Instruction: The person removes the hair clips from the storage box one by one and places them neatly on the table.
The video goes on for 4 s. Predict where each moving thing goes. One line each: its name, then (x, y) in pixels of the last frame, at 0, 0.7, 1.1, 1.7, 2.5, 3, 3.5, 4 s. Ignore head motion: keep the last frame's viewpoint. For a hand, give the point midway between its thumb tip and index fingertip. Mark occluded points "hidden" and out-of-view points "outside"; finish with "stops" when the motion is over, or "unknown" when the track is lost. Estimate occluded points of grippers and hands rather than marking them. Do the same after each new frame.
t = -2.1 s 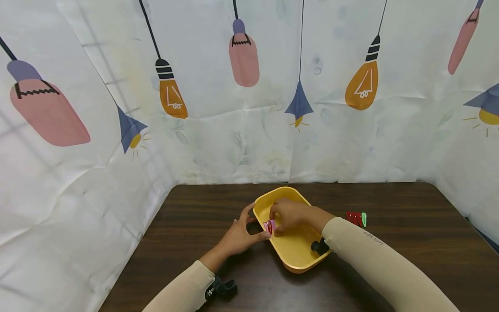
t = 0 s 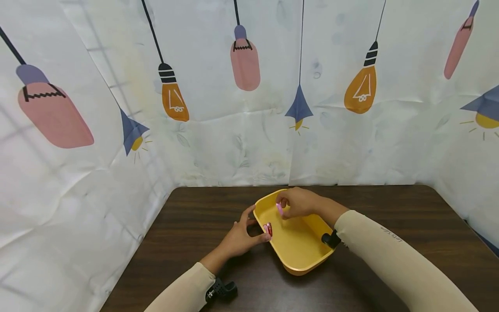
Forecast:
purple-pink hair clip: (280, 209) (290, 203) (299, 202) (315, 204) (334, 205) (343, 206) (352, 209) (359, 212)
right hand: (273, 214) (283, 208) (291, 206) (307, 206) (327, 208) (336, 209) (346, 213) (353, 215)

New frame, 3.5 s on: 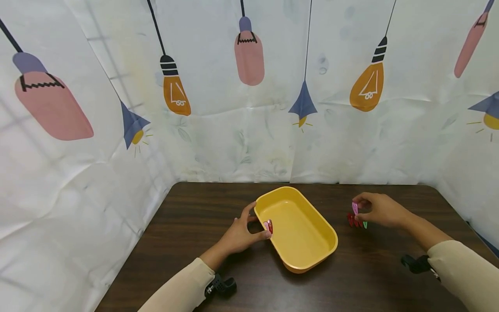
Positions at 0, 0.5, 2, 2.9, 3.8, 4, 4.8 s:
purple-pink hair clip: (355, 209) (362, 212) (370, 221) stops
right hand: (348, 212) (356, 215) (364, 227) (354, 211) (331, 201) (325, 198) (304, 195)

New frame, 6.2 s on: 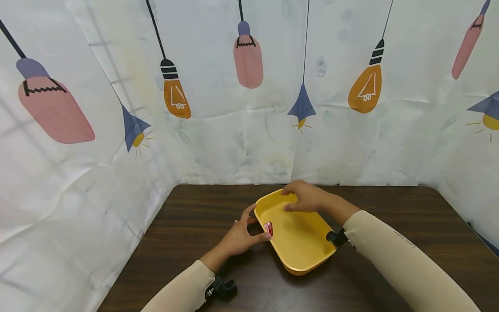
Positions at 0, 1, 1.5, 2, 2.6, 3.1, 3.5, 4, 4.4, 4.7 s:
red hair clip: (271, 229) (271, 229) (271, 229) (270, 228) (270, 227) (271, 227) (272, 221) (275, 215) (279, 211) (284, 207)
right hand: (276, 204) (264, 218) (263, 224) (263, 230) (263, 234) (263, 234) (264, 227) (268, 221) (271, 217) (276, 213)

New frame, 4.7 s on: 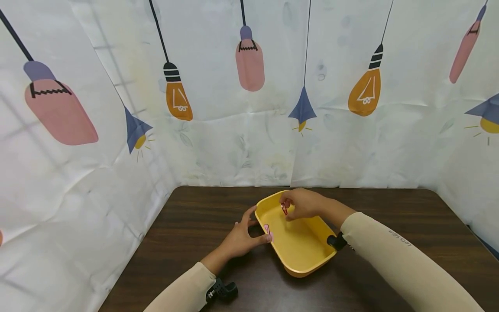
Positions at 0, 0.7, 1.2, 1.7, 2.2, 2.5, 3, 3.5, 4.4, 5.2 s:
red hair clip: (285, 209) (296, 205) (309, 202) (324, 201) (339, 202) (349, 203) (364, 206) (375, 213) (375, 223) (375, 225)
right hand: (277, 215) (288, 209) (300, 207) (316, 205) (330, 206) (341, 206) (356, 209) (369, 216) (369, 227) (369, 230)

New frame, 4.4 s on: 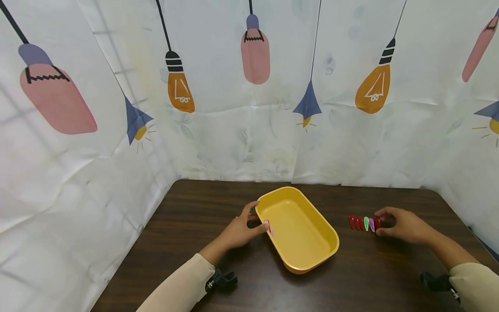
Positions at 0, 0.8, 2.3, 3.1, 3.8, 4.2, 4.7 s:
right hand: (371, 226) (371, 229) (351, 202) (331, 195) (314, 192) (304, 191) (295, 192)

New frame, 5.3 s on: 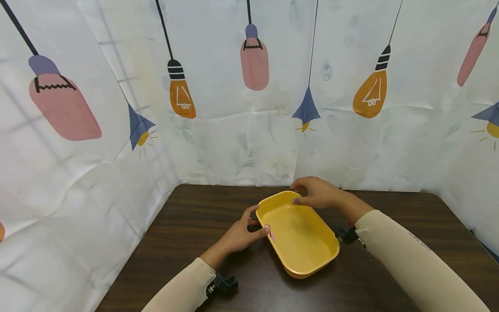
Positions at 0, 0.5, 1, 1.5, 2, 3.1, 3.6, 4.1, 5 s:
right hand: (284, 197) (276, 201) (269, 208) (264, 217) (261, 226) (261, 234) (261, 234) (261, 235) (262, 229)

